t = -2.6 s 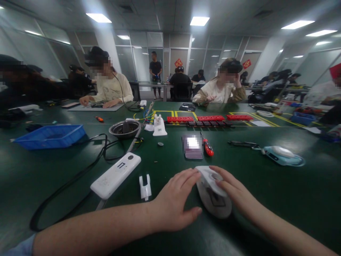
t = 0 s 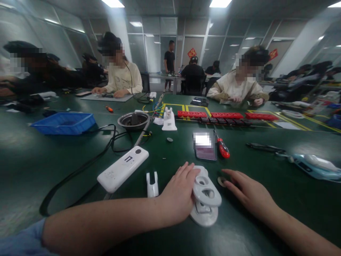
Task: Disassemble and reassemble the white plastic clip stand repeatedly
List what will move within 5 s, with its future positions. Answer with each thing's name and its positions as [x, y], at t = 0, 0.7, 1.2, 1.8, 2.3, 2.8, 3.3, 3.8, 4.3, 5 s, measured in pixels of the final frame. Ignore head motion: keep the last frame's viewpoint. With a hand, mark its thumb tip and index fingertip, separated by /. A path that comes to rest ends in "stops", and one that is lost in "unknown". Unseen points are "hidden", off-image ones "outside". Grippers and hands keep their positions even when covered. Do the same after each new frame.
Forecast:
white plastic clip base: [205, 196] [201, 211] [201, 198] [201, 201] [201, 199] [201, 202] [206, 187] [205, 191] [213, 211] [219, 217]
white forked bracket: [152, 186] [150, 187] [206, 164] [198, 172] [195, 169] [195, 166] [193, 159] [195, 160] [202, 170] [211, 187]
round metal washer: [222, 181] [223, 182] [224, 182] [224, 182] [224, 182] [224, 182] [230, 172] hidden hidden hidden
left hand: [196, 192]/[200, 171] [194, 196]/[205, 180] [199, 196]/[200, 170] [197, 195]/[200, 171] [196, 195]/[201, 171] [199, 190]/[194, 172] [205, 180]/[200, 176] [198, 182]/[194, 186] [201, 191]/[195, 194] [208, 215]/[200, 206]
right hand: [225, 181]/[222, 172] [142, 193]/[143, 177] [197, 153]/[196, 155] [197, 173]/[193, 167] [193, 164]/[191, 166] [221, 184]/[219, 174] [230, 169]/[227, 170] [208, 173]/[203, 166] [219, 157]/[213, 149] [165, 160]/[163, 160]

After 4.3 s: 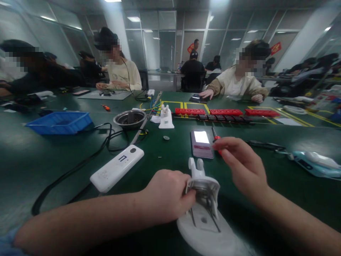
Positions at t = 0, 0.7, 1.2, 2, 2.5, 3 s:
white plastic clip base: [205, 212] [211, 219] [201, 215] [196, 194] [190, 200] [192, 205]
white forked bracket: [197, 169] [205, 185] [195, 172] [189, 160] [189, 162] [189, 163]
left hand: [194, 191]/[187, 194] [200, 216]/[192, 206] [190, 193]/[188, 197] [186, 179]/[180, 187] [185, 179]/[180, 188] [186, 182]/[188, 187]
right hand: [213, 156]/[206, 148] [160, 159]/[158, 159] [213, 145]/[210, 144] [207, 186]/[201, 187] [197, 184]/[197, 184] [202, 187]/[186, 172]

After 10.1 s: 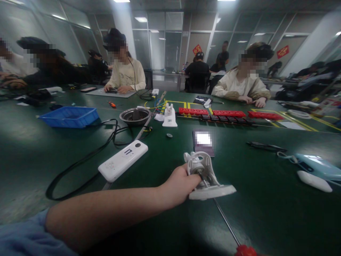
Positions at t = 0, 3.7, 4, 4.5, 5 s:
white plastic clip base: [207, 179] [202, 169] [200, 169] [197, 168] [211, 186]
white forked bracket: [188, 157] [180, 156] [179, 156] [180, 157] [197, 153]
left hand: [202, 179]/[209, 171] [200, 167]/[200, 161] [198, 165]/[198, 161] [192, 159]/[198, 161] [205, 173]/[209, 167]

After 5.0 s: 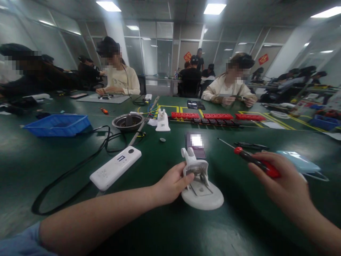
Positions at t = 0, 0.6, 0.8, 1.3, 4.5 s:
white plastic clip base: [201, 186] [197, 192] [197, 193] [199, 198] [255, 214]
white forked bracket: [188, 156] [196, 169] [195, 167] [201, 169] [139, 165]
red and black screwdriver: [253, 161] [214, 151] stops
left hand: [195, 174]/[200, 169] [193, 188]/[202, 165] [196, 192]/[199, 159] [183, 165]/[178, 147] [202, 226]/[218, 195]
right hand: [254, 167]/[255, 160] [214, 158]/[212, 151] [214, 160]/[214, 152] [196, 178]/[197, 171] [248, 185]/[241, 182]

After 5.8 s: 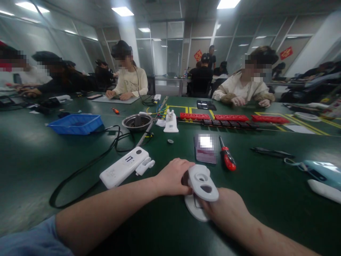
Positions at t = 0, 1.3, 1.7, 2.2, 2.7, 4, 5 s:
white plastic clip base: [200, 191] [207, 196] [197, 193] [195, 195] [194, 206] [200, 209] [200, 213]
white forked bracket: [145, 166] [145, 166] [145, 166] [145, 166] [144, 166] [206, 176] [202, 182]
left hand: [192, 192]/[197, 166] [205, 191]/[209, 168] [191, 187]/[195, 169] [189, 191]/[193, 168] [189, 198]/[194, 174] [197, 204]/[200, 178] [195, 205]/[201, 176]
right hand: [200, 194]/[205, 200] [224, 185]/[227, 187] [223, 184]/[225, 184] [224, 176]/[223, 181] [152, 168]/[145, 160] [200, 162]/[202, 159] [197, 180]/[198, 172]

